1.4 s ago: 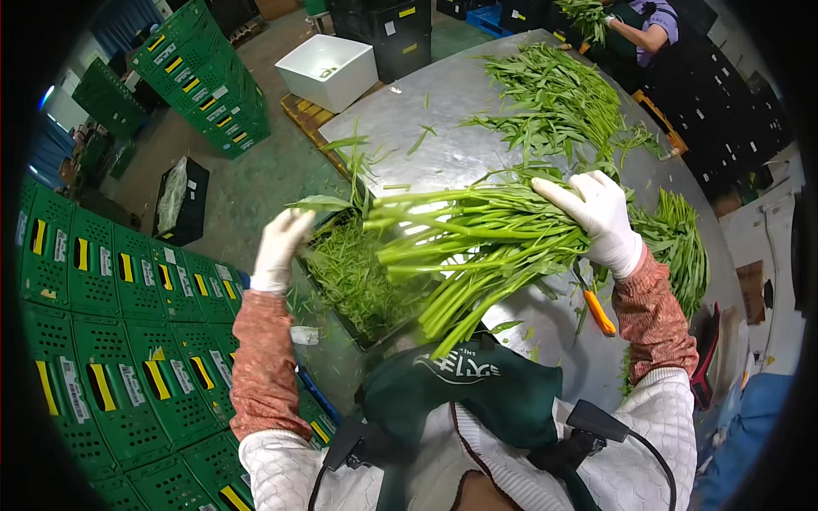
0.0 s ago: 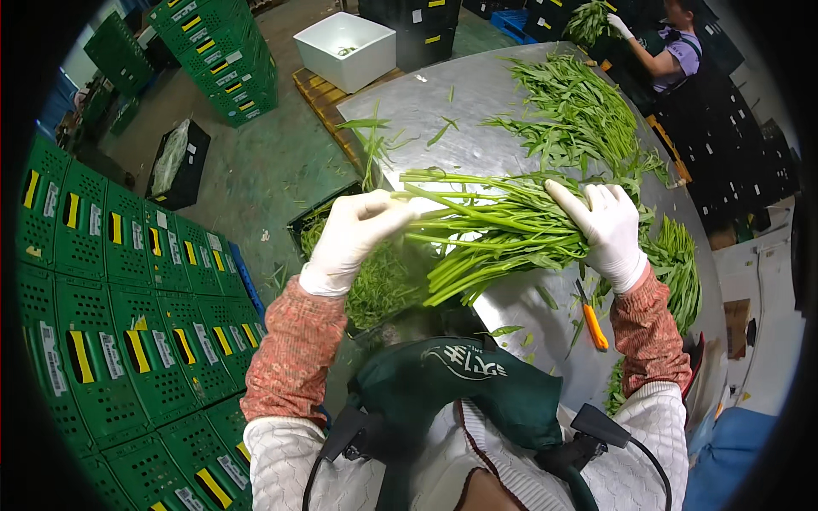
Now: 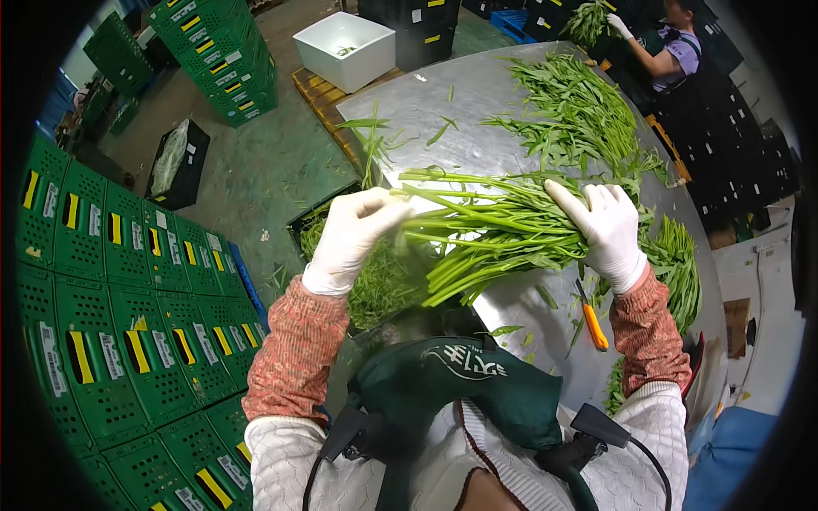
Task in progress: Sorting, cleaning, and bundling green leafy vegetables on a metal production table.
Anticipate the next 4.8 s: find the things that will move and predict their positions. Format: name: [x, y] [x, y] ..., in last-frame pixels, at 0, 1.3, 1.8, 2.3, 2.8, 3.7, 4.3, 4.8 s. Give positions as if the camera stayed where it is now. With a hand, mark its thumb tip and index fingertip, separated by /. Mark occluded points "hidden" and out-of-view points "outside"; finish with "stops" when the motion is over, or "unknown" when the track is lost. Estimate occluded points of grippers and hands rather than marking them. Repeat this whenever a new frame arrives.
bunch of long-stemmed leafy greens: [518, 230] [499, 228] [498, 235] [529, 229] [512, 227] [494, 243] [492, 252] [489, 256]
left hand: [398, 213]/[405, 217] [427, 207]/[443, 194] [422, 213]/[425, 212] [377, 225]/[366, 178] [428, 213]/[458, 210] [463, 255]/[475, 245] [462, 249]/[469, 237] [453, 256]/[462, 251]
right hand: [572, 223]/[556, 183] [535, 232]/[540, 175] [533, 244]/[539, 192] [561, 238]/[570, 189] [547, 237]/[558, 184] [542, 246]/[534, 193] [535, 260]/[531, 206] [523, 264]/[524, 208]

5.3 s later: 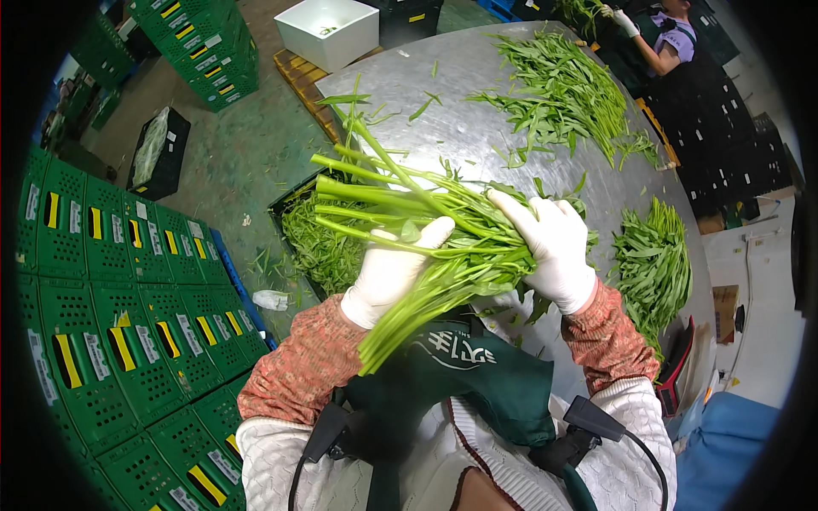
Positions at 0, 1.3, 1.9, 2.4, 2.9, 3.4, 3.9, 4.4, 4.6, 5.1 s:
bunch of long-stemmed leafy greens: [467, 240] [490, 229] [488, 231] [485, 232] [482, 232] [521, 189] [487, 163] [486, 179] [509, 177] [487, 167]
left hand: [443, 224]/[443, 211] [332, 162]/[336, 176] [355, 185]/[364, 159] [410, 200]/[432, 187] [408, 192]/[413, 176] [335, 200]/[321, 150] [325, 208]/[342, 184] [427, 188]/[429, 204] [289, 155]/[294, 166] [449, 182]/[453, 193]
right hand: [505, 254]/[494, 192] [524, 236]/[532, 183] [521, 244]/[520, 191] [525, 246]/[525, 195] [524, 243]/[524, 194] [534, 211]/[536, 174] [496, 187]/[502, 161] [501, 198]/[510, 167] [522, 198]/[532, 170] [509, 188]/[528, 155]

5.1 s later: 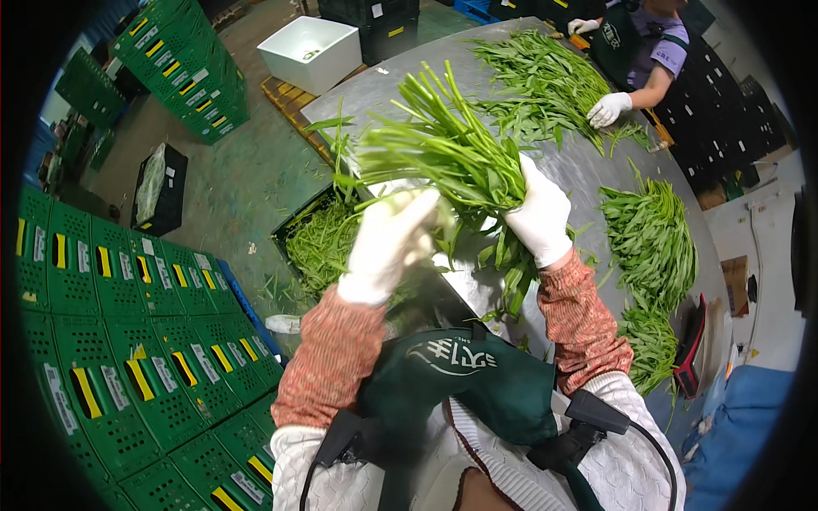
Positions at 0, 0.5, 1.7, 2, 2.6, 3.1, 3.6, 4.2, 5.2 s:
bunch of long-stemmed leafy greens: [470, 172] [463, 184] [506, 186] [486, 188] [483, 187] [515, 180] [480, 193] [512, 192] [487, 189]
left hand: [430, 193]/[438, 203] [421, 195]/[427, 199] [313, 187]/[307, 175] [409, 224]/[418, 209] [380, 200]/[386, 200] [373, 196]/[374, 174] [443, 205]/[443, 197] [313, 191]/[312, 180] [423, 225]/[429, 213]
right hand: [495, 191]/[509, 155] [491, 209]/[499, 161] [522, 206]/[524, 171] [503, 214]/[502, 173] [503, 206]/[505, 174] [526, 200]/[526, 169] [496, 222]/[494, 182] [523, 214]/[519, 180] [496, 214]/[488, 173]

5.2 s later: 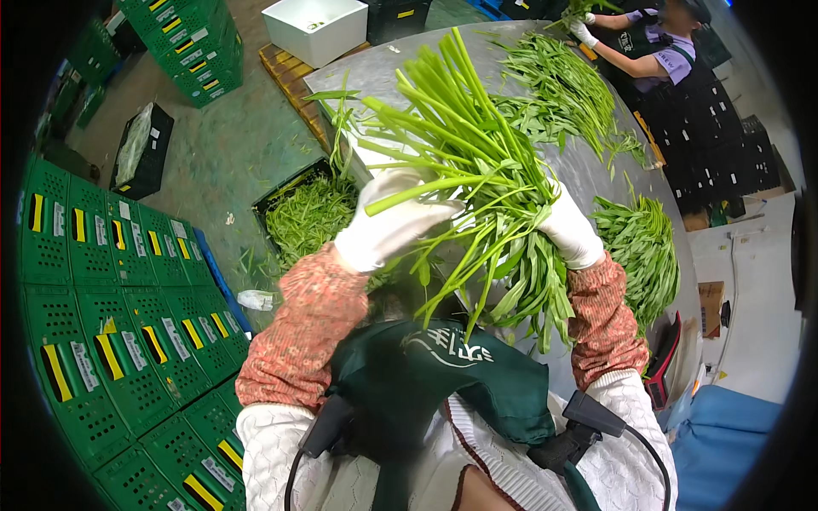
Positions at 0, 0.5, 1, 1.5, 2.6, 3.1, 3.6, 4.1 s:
bunch of long-stemmed leafy greens: [501, 185] [534, 185] [512, 180] [525, 182] [454, 172] [493, 178] [471, 170] [486, 180]
left hand: [430, 213]/[436, 201] [337, 168]/[335, 159] [431, 178]/[430, 173] [335, 164]/[334, 164] [427, 182]/[423, 186] [291, 158]/[291, 166] [416, 168]/[404, 153] [273, 141]/[270, 136]
right hand: [509, 211]/[503, 169] [539, 216]/[536, 172] [520, 223]/[514, 162] [527, 221]/[523, 174] [461, 204]/[477, 163] [506, 197]/[516, 165] [488, 200]/[503, 161] [519, 208]/[524, 161]

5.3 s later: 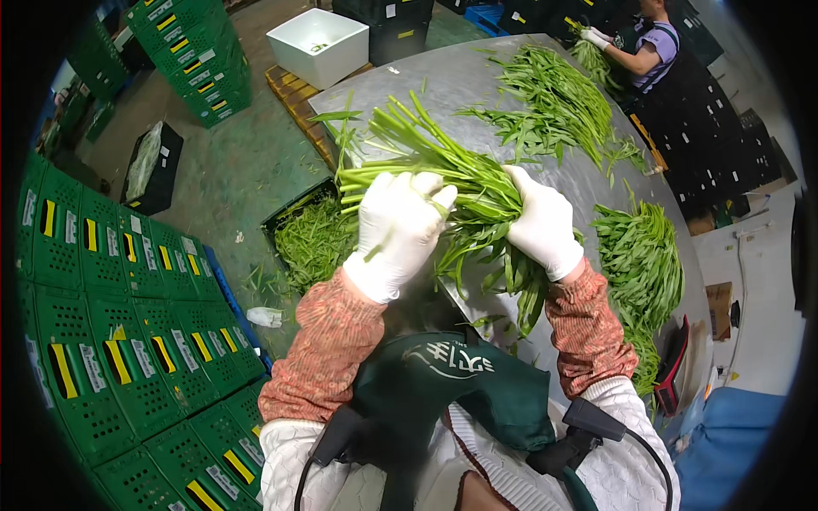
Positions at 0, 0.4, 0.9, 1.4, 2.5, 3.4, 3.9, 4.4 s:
bunch of long-stemmed leafy greens: [470, 192] [504, 197] [521, 187] [492, 198] [514, 207] [500, 206] stops
left hand: [441, 207]/[454, 183] [318, 156]/[318, 148] [285, 192]/[284, 175] [440, 184]/[430, 159] [322, 165]/[324, 157] [357, 164]/[358, 149] [465, 213]/[471, 201] [453, 208]/[461, 195]
right hand: [509, 210]/[505, 169] [528, 213]/[531, 177] [535, 208]/[541, 174] [522, 210]/[525, 171] [537, 222]/[544, 183] [538, 218]/[533, 177] [515, 218]/[520, 176] [507, 222]/[516, 179]

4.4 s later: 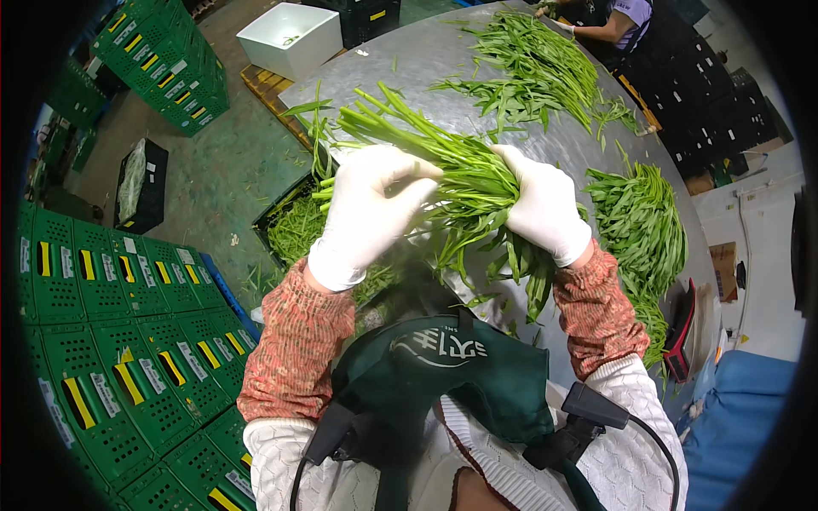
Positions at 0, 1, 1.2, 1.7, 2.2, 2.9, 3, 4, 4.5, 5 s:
bunch of long-stemmed leafy greens: [470, 181] [537, 192] [548, 194] [526, 248] [495, 265] [520, 258] [521, 258] [486, 280] [494, 272] [484, 274]
left hand: [423, 191]/[430, 177] [373, 234]/[363, 236] [397, 228]/[391, 226] [330, 190]/[332, 177] [450, 220]/[427, 192] [292, 166]/[268, 159] [301, 164]/[277, 153] [467, 215]/[447, 214] [323, 160]/[331, 169] [420, 196]/[417, 191]
right hand: [487, 198]/[492, 151] [546, 196]/[533, 200] [556, 201]/[548, 209] [551, 280]/[531, 274] [503, 290]/[486, 268] [544, 289]/[528, 292] [543, 287]/[529, 291] [496, 303]/[480, 307] [509, 301]/[501, 310] [496, 308]/[484, 318]

